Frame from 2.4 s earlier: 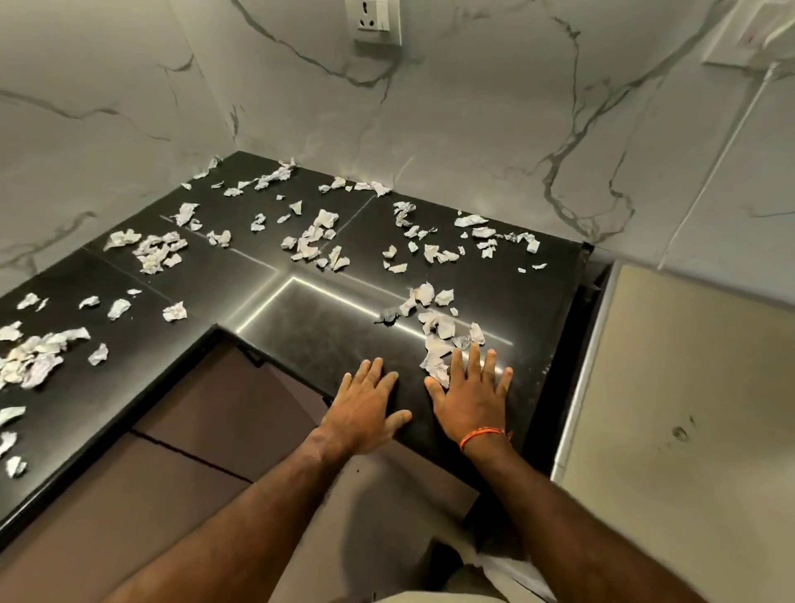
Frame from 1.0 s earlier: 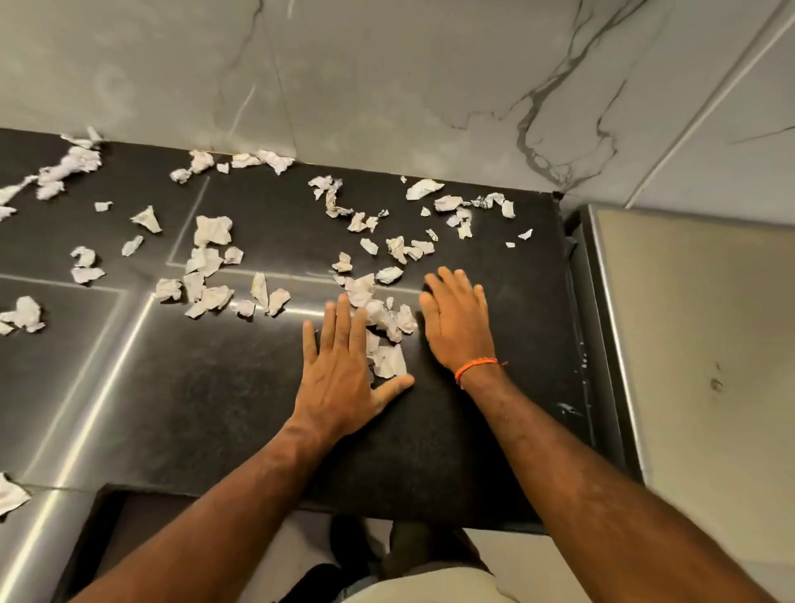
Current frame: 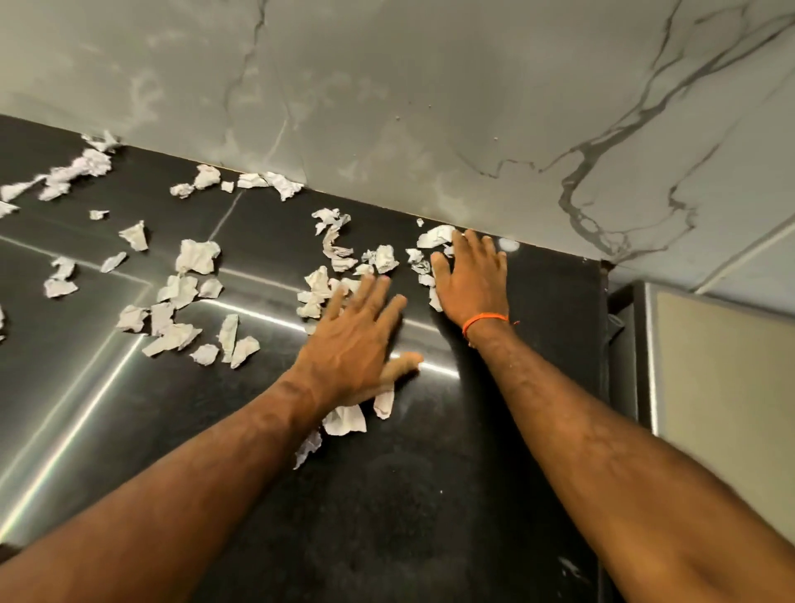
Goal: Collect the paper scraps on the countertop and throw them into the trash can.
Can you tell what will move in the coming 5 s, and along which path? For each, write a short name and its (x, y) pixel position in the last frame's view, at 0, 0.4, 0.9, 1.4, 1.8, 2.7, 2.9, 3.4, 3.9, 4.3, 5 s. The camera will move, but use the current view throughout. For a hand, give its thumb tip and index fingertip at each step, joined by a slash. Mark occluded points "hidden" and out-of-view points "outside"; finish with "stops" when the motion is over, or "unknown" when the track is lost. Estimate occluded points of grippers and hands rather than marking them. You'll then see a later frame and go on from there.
white paper scraps: (360, 292) (308, 287) (262, 324) (222, 323) (194, 326) (216, 318) (212, 327) (210, 333) (200, 314) (179, 323) (147, 338)
left hand: (417, 352)/(400, 295) (374, 390)/(370, 313) (314, 369)/(273, 303) (204, 364)/(170, 320) (188, 394)/(173, 334) (163, 317)/(147, 257) (169, 290)/(163, 240) (140, 242)/(123, 207) (77, 232)/(62, 208) (40, 252)/(3, 220) (23, 330)/outside
right hand: (439, 257)/(453, 238) (337, 254)/(330, 242) (318, 270)/(309, 254) (311, 312)/(325, 287) (262, 335)/(281, 318) (255, 227)/(285, 211) (215, 213)/(236, 197) (184, 185)/(198, 169) (76, 161)/(80, 146) (47, 195)/(43, 188) (99, 258)/(109, 241)

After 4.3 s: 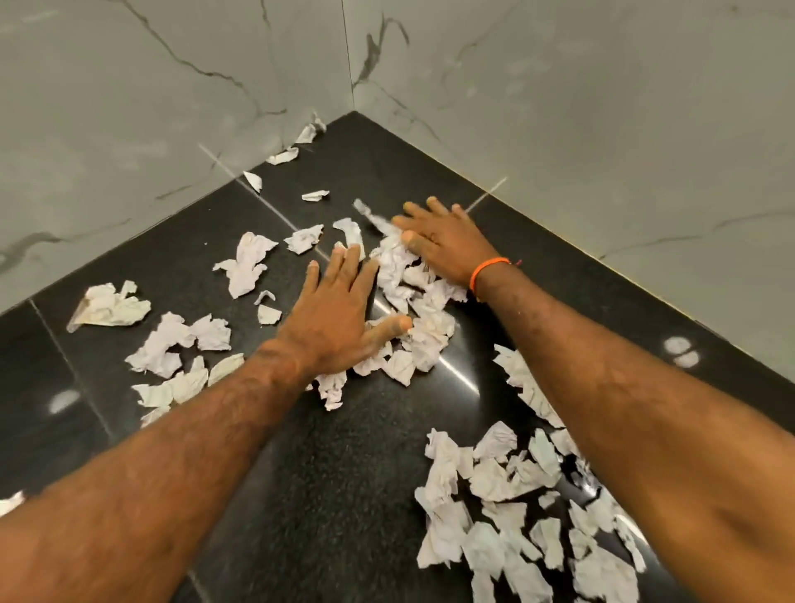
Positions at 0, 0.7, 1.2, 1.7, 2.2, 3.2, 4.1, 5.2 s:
white paper scraps: (453, 410) (460, 436) (439, 400) (426, 399) (414, 408) (394, 397) (394, 397) (62, 493)
left hand: (407, 315)/(368, 252) (451, 492)/(401, 385) (479, 601)/(460, 472) outside/(487, 532) outside outside/(156, 535) outside outside
right hand: (409, 234)/(398, 218) (522, 391)/(512, 353) (621, 444)/(639, 407) outside/(613, 596) outside outside/(319, 528) outside outside

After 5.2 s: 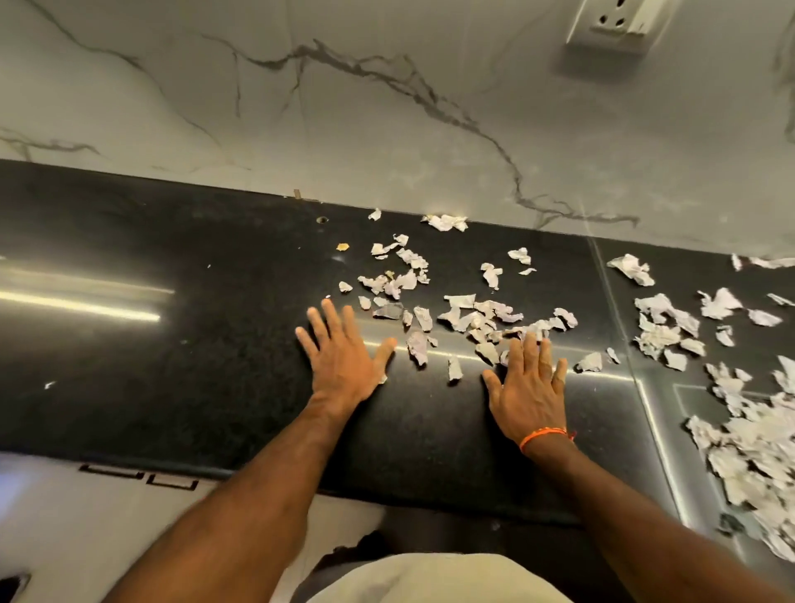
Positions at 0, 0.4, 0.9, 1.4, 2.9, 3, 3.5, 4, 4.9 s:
white paper scraps: (478, 321) (475, 325) (482, 330) (493, 339) (542, 362) (537, 365) (532, 350) (542, 375) (504, 382)
left hand: (390, 341)/(344, 309) (412, 314)/(398, 282) (386, 296)/(372, 274) (353, 261)/(315, 232) (513, 278)/(525, 273) (514, 277)/(527, 272) (480, 299)/(466, 271) (554, 327)/(544, 292) (532, 288)/(509, 266)
right hand: (489, 370)/(519, 340) (438, 368)/(474, 328) (389, 360)/(421, 306) (380, 290)/(404, 266) (489, 305)/(514, 298) (508, 314)/(528, 310) (485, 330)/(517, 316) (595, 339)/(609, 320) (532, 262)/(518, 248)

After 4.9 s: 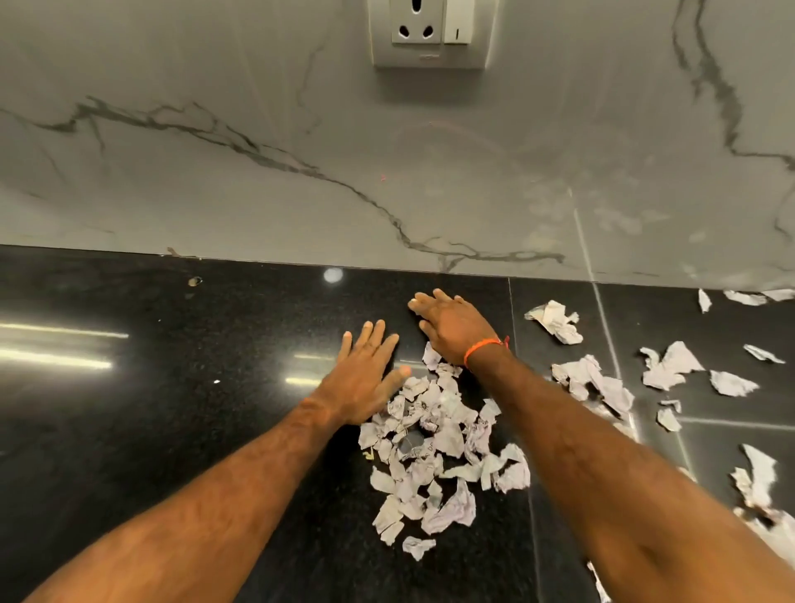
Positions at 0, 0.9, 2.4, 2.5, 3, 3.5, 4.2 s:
white paper scraps: (437, 441) (540, 445) (602, 453) (603, 452) (593, 443) (584, 461) (613, 520)
left hand: (406, 365)/(392, 330) (567, 352)/(551, 305) (694, 365)/(677, 319) (694, 360)/(676, 318) (674, 336)/(655, 311) (627, 347)/(627, 329) (660, 469)/(655, 418)
right hand: (424, 322)/(411, 302) (609, 375)/(583, 367) (740, 294)/outside (737, 292)/outside (675, 306)/(671, 285) (643, 360)/(619, 344) (721, 449)/(714, 431)

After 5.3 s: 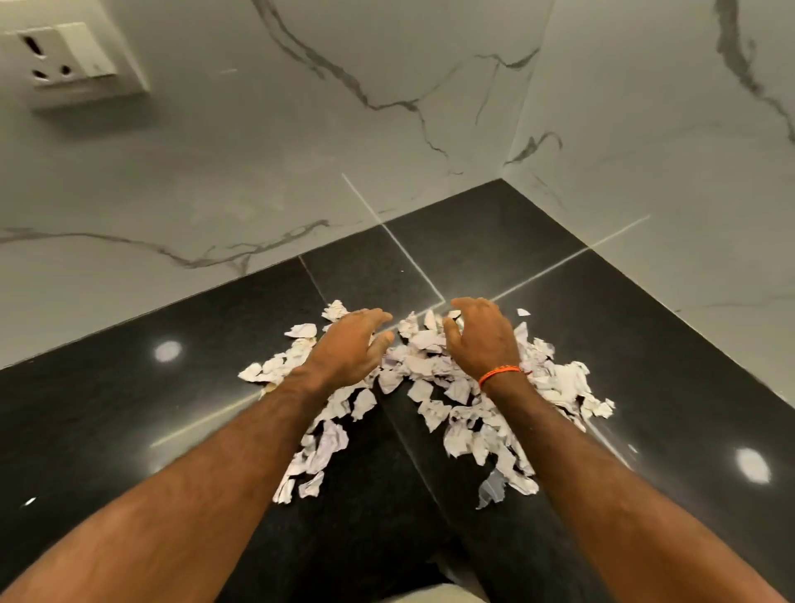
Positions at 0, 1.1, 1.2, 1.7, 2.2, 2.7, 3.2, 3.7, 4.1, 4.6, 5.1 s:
white paper scraps: (425, 385) (418, 391) (417, 396) (445, 391) (459, 384) (433, 369) (436, 380) (453, 393) (442, 391) (460, 391) (477, 400)
left hand: (391, 332)/(390, 316) (363, 421)/(358, 384) (349, 412)/(350, 377) (283, 465)/(246, 433) (334, 436)/(318, 399) (298, 399)/(259, 367) (343, 394)/(304, 354) (388, 384)/(363, 341) (415, 344)/(395, 304) (471, 337)/(457, 303) (500, 363)/(482, 323)
right hand: (450, 318)/(456, 304) (401, 438)/(408, 397) (387, 454)/(398, 408) (371, 437)/(403, 385) (391, 433)/(404, 381) (319, 353)/(315, 325) (338, 351)/(341, 348) (415, 316)/(410, 302) (454, 305)/(445, 296) (520, 310)/(515, 300) (554, 344)/(542, 335)

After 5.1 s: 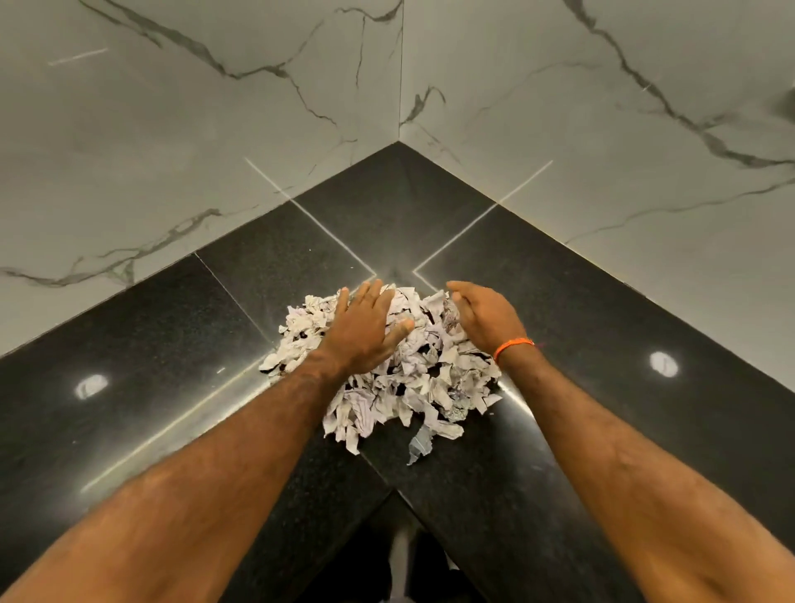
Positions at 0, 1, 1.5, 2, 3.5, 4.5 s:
white paper scraps: (397, 361) (385, 357) (375, 365) (363, 362) (371, 309) (353, 312)
left hand: (410, 321)/(391, 286) (436, 400)/(392, 337) (361, 410)/(323, 366) (320, 427)/(274, 390) (365, 337)/(353, 319) (334, 312)/(324, 296)
right hand: (458, 293)/(448, 287) (474, 341)/(478, 322) (438, 351)/(454, 323) (349, 427)/(375, 358) (387, 333)/(379, 320) (362, 310)/(370, 293)

